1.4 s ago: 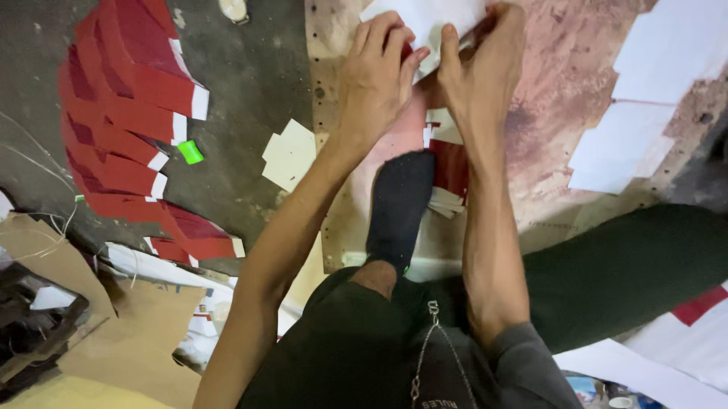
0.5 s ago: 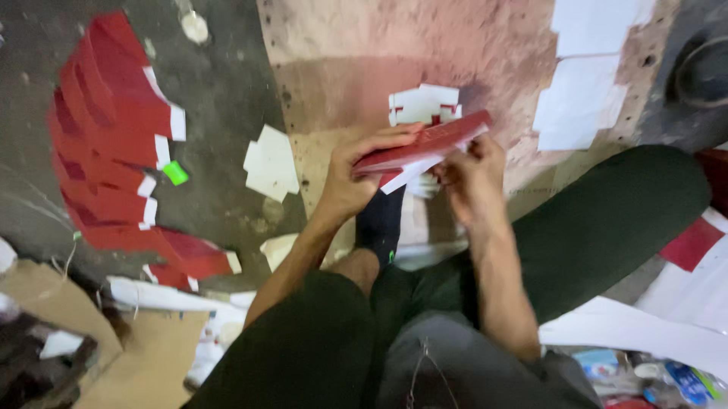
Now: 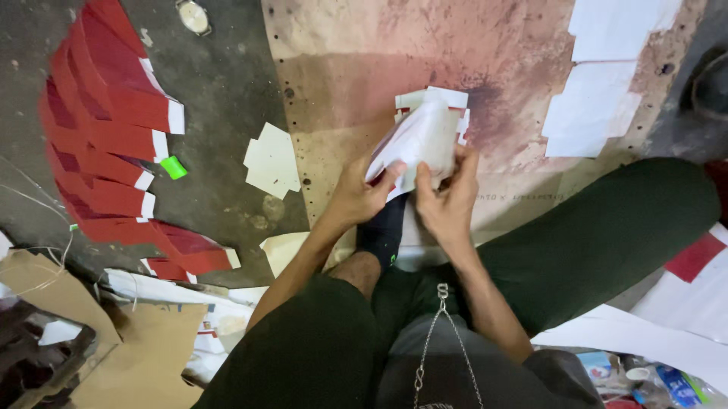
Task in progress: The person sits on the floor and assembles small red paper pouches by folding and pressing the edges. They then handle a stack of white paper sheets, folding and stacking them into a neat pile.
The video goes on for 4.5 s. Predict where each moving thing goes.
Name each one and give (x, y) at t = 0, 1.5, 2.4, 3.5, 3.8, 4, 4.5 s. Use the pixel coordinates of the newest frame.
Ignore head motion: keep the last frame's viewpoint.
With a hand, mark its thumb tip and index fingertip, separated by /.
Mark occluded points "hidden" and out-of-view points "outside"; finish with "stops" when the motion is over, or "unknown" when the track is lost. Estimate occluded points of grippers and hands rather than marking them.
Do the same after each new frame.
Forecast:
bundle of white-backed red paper blanks: (417, 145) (392, 129) (388, 137) (373, 113) (404, 136) (380, 103) (383, 87)
left hand: (394, 165)/(396, 145) (382, 170)/(374, 149) (359, 154)/(342, 130) (371, 165)/(366, 144) (380, 145)/(377, 126) (380, 150)/(375, 133) (379, 155)/(371, 140)
right hand: (425, 160)/(458, 131) (429, 180)/(435, 170) (428, 158)/(435, 137) (422, 173)/(426, 159) (427, 163)/(430, 144) (422, 166)/(427, 145) (422, 159)/(428, 138)

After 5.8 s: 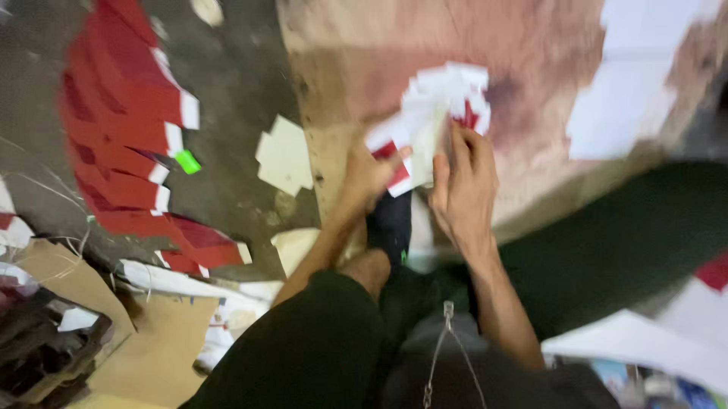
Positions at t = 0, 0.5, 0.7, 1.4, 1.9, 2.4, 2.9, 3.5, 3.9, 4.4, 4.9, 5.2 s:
bundle of white-backed red paper blanks: (409, 145) (418, 137) (416, 139) (416, 106) (409, 108) (413, 103) (390, 75) (417, 138) (414, 137) (423, 143) (425, 138) (426, 152)
left hand: (400, 146)/(389, 126) (408, 131)/(396, 110) (411, 131)/(397, 111) (413, 168)/(395, 143) (407, 123)/(395, 103) (408, 122)/(393, 99) (407, 114)/(392, 92) (411, 146)/(406, 139) (386, 128)/(380, 122) (398, 143)/(387, 122) (406, 127)/(394, 111) (408, 133)/(398, 117)
right hand: (438, 148)/(453, 123) (441, 148)/(453, 121) (446, 149)/(458, 125) (439, 167)/(449, 149) (435, 159)/(445, 140) (437, 162)/(446, 145) (436, 163)/(447, 146) (435, 160)/(462, 140) (430, 210)/(440, 185) (445, 155)/(456, 131) (448, 160)/(454, 142) (440, 158)/(452, 132)

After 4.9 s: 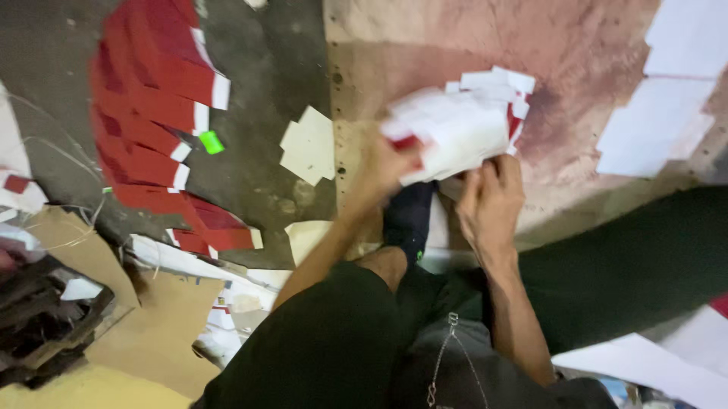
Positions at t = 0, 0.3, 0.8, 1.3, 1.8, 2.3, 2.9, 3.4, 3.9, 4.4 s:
bundle of white-backed red paper blanks: (446, 134) (447, 148) (429, 116) (417, 84) (435, 120) (424, 100) (453, 127) (452, 118) hidden hidden
pile of folded red-and-white paper pouches: (505, 108) (505, 108) (505, 108) (505, 108) (505, 108) (505, 108) (505, 108) (505, 108) (492, 118) (471, 146)
left hand: (428, 121)/(416, 105) (429, 127)/(419, 111) (432, 119)/(417, 104) (431, 115)/(410, 114) (429, 125)/(415, 113) (420, 115)/(412, 107) (438, 133)/(431, 109) (456, 152)/(464, 108) (446, 158)/(487, 66) (436, 94)/(424, 42)
right hand: (470, 158)/(477, 139) (462, 155)/(477, 129) (461, 160)/(473, 142) (457, 157)/(469, 138) (477, 145)/(487, 140) (452, 159)/(471, 135) (465, 156)/(467, 144) (479, 86)/(519, 29) (469, 158)/(500, 130) (478, 162)/(512, 109)

